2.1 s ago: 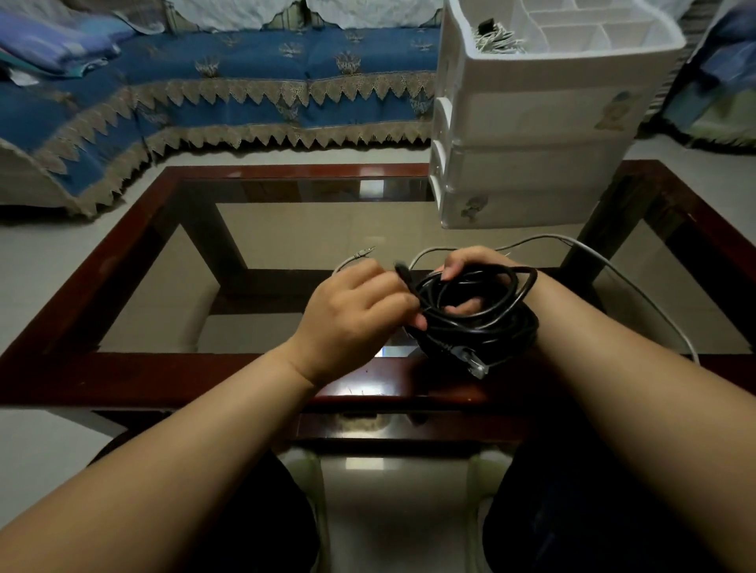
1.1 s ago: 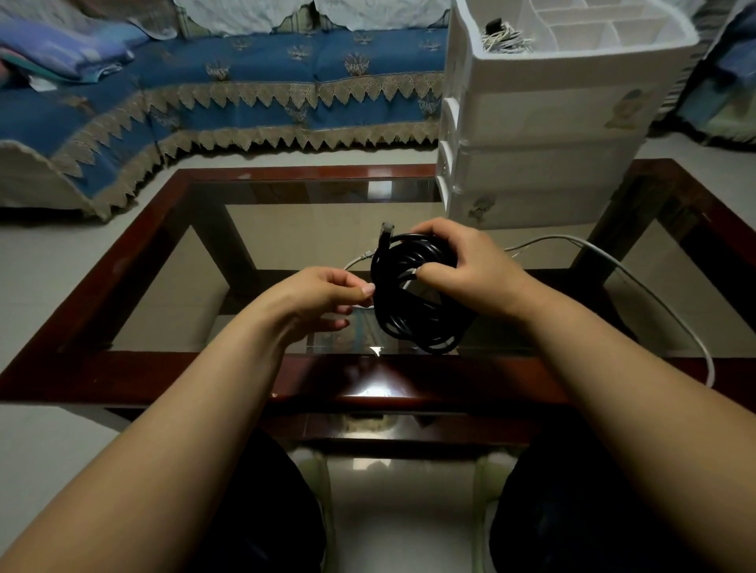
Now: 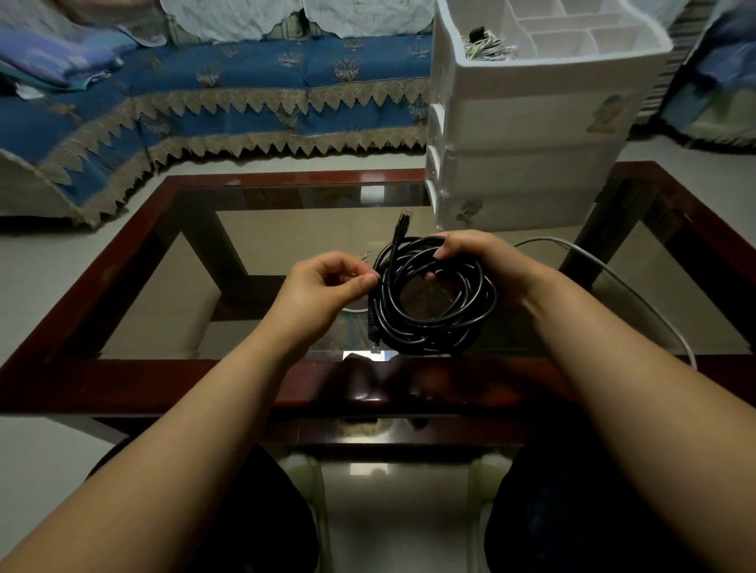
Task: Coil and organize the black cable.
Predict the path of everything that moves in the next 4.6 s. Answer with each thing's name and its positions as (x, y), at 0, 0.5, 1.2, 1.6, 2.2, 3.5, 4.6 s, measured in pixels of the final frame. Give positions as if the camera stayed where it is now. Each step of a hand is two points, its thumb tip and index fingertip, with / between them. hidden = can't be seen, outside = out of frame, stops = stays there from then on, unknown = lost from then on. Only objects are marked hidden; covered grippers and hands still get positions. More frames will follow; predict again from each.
black network cable: (431, 295) (421, 293) (399, 289) (370, 276) (390, 269) (405, 308) (402, 332)
left hand: (376, 280)/(376, 279) (381, 274)/(394, 265) (392, 286)/(378, 255) (354, 263)/(330, 240) (380, 268)/(345, 250) (372, 247)/(377, 244) (402, 318)/(402, 308)
right hand: (437, 258)/(417, 260) (426, 258)/(398, 257) (401, 256)/(388, 237) (366, 285)/(399, 245) (403, 260)/(407, 264) (409, 288)/(409, 288) (401, 316)/(381, 248)

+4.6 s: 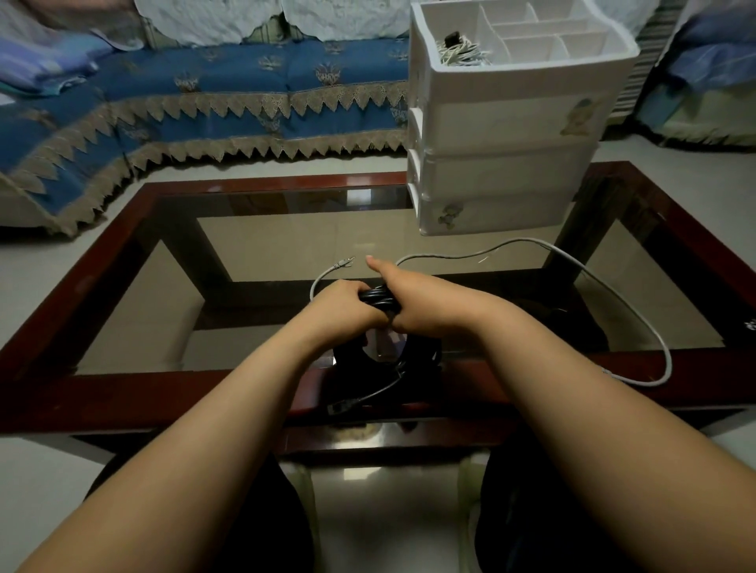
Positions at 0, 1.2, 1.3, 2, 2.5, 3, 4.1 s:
black network cable: (385, 337) (402, 306) (404, 307) (407, 301) (403, 311) (403, 310) (401, 305)
thin black twist tie: hidden (535, 240) (537, 243) (461, 246) (388, 249) (393, 245) (391, 237)
left hand: (385, 323)/(384, 313) (391, 289)/(388, 290) (393, 290)/(390, 291) (408, 281)/(399, 287) (408, 258)/(402, 283) (407, 248)/(406, 275) (407, 261)/(407, 251)
right hand: (383, 321)/(362, 253) (548, 262)/(565, 239) (546, 274)/(572, 248) (411, 247)/(407, 250) (411, 257)/(409, 260) (396, 263)/(406, 245) (398, 265)/(398, 246)

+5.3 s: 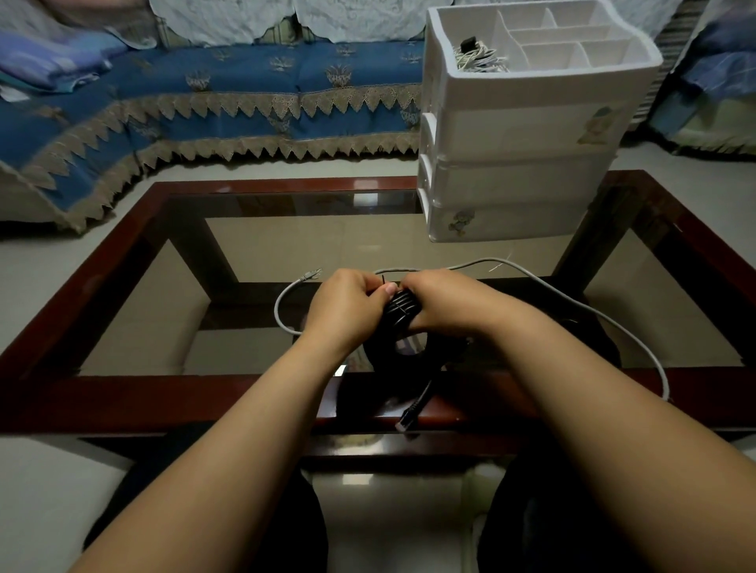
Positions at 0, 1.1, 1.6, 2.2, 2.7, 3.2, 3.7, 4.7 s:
black network cable: (408, 337) (399, 322) (402, 327) (406, 339) (437, 358) (399, 337) (358, 314) (431, 241)
thin black twist tie: (385, 284) (369, 285) hidden hidden hidden hidden hidden hidden
left hand: (390, 282)/(380, 313) (381, 289)/(375, 304) (381, 303)/(378, 312) (383, 323)/(377, 330) (399, 305)/(395, 316) (385, 263)/(378, 270) (359, 242)/(356, 249) (370, 258)/(370, 269)
right hand: (396, 328)/(402, 308) (371, 322)/(390, 307) (377, 334)/(391, 310) (383, 353)/(397, 325) (416, 337)/(416, 335) (384, 259)/(342, 285) (401, 234)/(377, 242) (410, 270)/(383, 287)

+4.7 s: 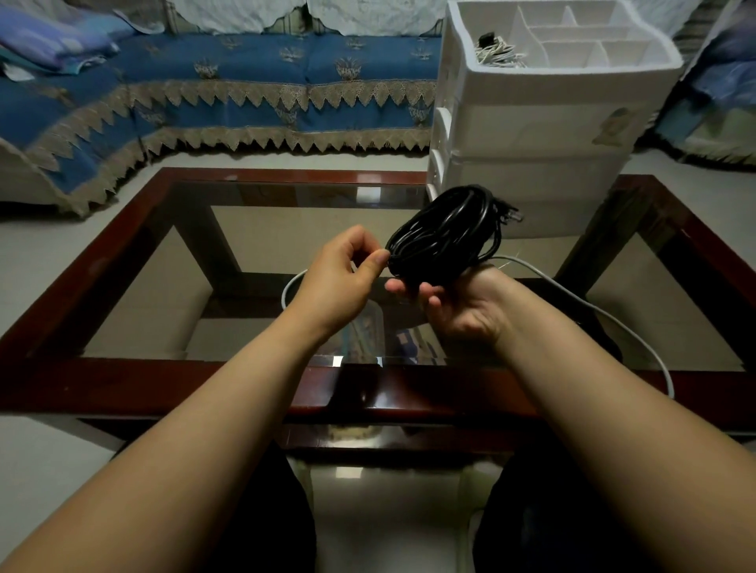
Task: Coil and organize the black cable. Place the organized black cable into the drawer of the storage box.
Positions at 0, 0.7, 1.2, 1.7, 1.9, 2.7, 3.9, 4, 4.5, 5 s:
black network cable: (446, 234) (401, 248) (445, 348) (443, 347) (444, 348) (425, 328) (483, 293) (476, 285) (479, 195) (471, 190)
translucent white plastic drawer: (536, 178) (536, 178) (536, 178) (536, 178) (536, 178) (536, 178) (536, 178) (536, 178) (547, 170) (552, 199)
left hand: (384, 249)/(384, 260) (387, 262)/(378, 268) (416, 299)/(431, 286) (423, 296)/(418, 300) (417, 286)/(416, 304) (414, 265)/(418, 273) (497, 263)/(493, 254) (482, 265)/(485, 253) (487, 177)/(489, 165) (476, 160)/(477, 159)
right hand: (423, 263)/(397, 278) (403, 236)/(390, 239) (423, 289)/(418, 303) (406, 270)/(416, 309) (401, 272)/(408, 308) (413, 230)/(407, 282) (492, 208)/(481, 255) (502, 213)/(481, 248) (530, 186)/(538, 179) (589, 181)/(539, 201)

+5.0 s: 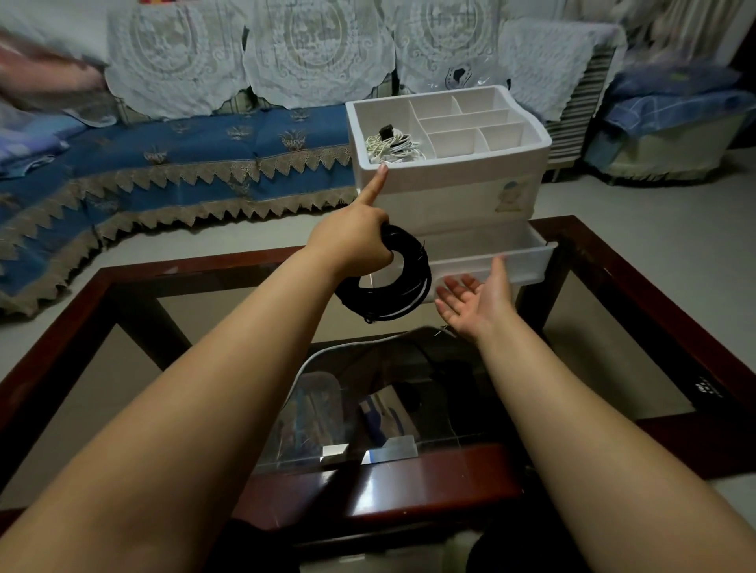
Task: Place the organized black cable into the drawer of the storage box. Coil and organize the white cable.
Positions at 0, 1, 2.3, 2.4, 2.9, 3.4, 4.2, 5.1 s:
black network cable: (385, 274) (470, 219) (422, 242) hidden hidden hidden hidden hidden
white network cable: (399, 336) (399, 336) (399, 336) (399, 336) (399, 336) (415, 369) (268, 319) (234, 411)
translucent white plastic drawer: (467, 268) (475, 303) (454, 258) (449, 251) stops
left hand: (381, 250)/(382, 248) (492, 224)/(461, 185) (385, 198)/(390, 153) (386, 197)/(390, 153) (367, 289)/(351, 243) (324, 377)/(334, 369) (230, 292)/(277, 275) (300, 318)/(318, 335)
right hand: (493, 252)/(453, 273) (515, 278)/(469, 299) (449, 278)/(444, 262) (440, 265)/(436, 251) (383, 304)/(380, 287) (314, 369)/(309, 345) (369, 297)/(373, 319) (307, 348)/(309, 340)

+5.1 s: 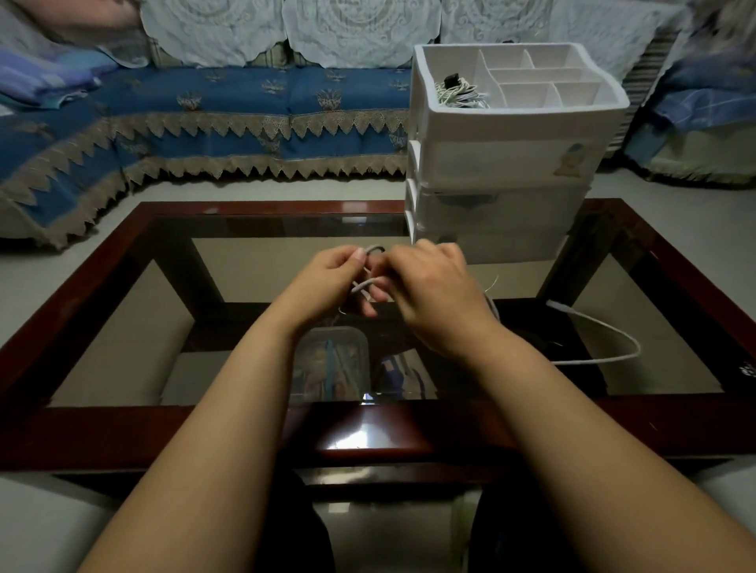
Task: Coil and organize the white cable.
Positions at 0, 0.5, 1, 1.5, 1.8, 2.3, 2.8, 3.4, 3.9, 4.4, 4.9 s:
white network cable: (373, 284) (394, 307) (363, 262) (366, 268) (371, 302) (396, 306) (401, 305) (394, 292) (408, 277) (405, 284) (400, 285)
left hand: (367, 251)/(381, 271) (383, 243)/(388, 276) (294, 236)/(324, 262) (295, 222)/(329, 242) (337, 222)/(365, 238) (406, 264)/(411, 312) (392, 245)/(392, 287) (374, 237)/(384, 269) (389, 259)/(431, 260) (405, 271)/(417, 269) (384, 271)/(394, 263)
right hand: (378, 277)/(376, 273) (396, 253)/(403, 260) (419, 263)/(418, 242) (429, 300)/(419, 279) (399, 327)/(384, 310) (376, 300)/(396, 266) (422, 256)/(412, 256) (413, 241)/(394, 258) (425, 238)/(415, 253) (418, 233)/(403, 262) (415, 242)/(400, 262)

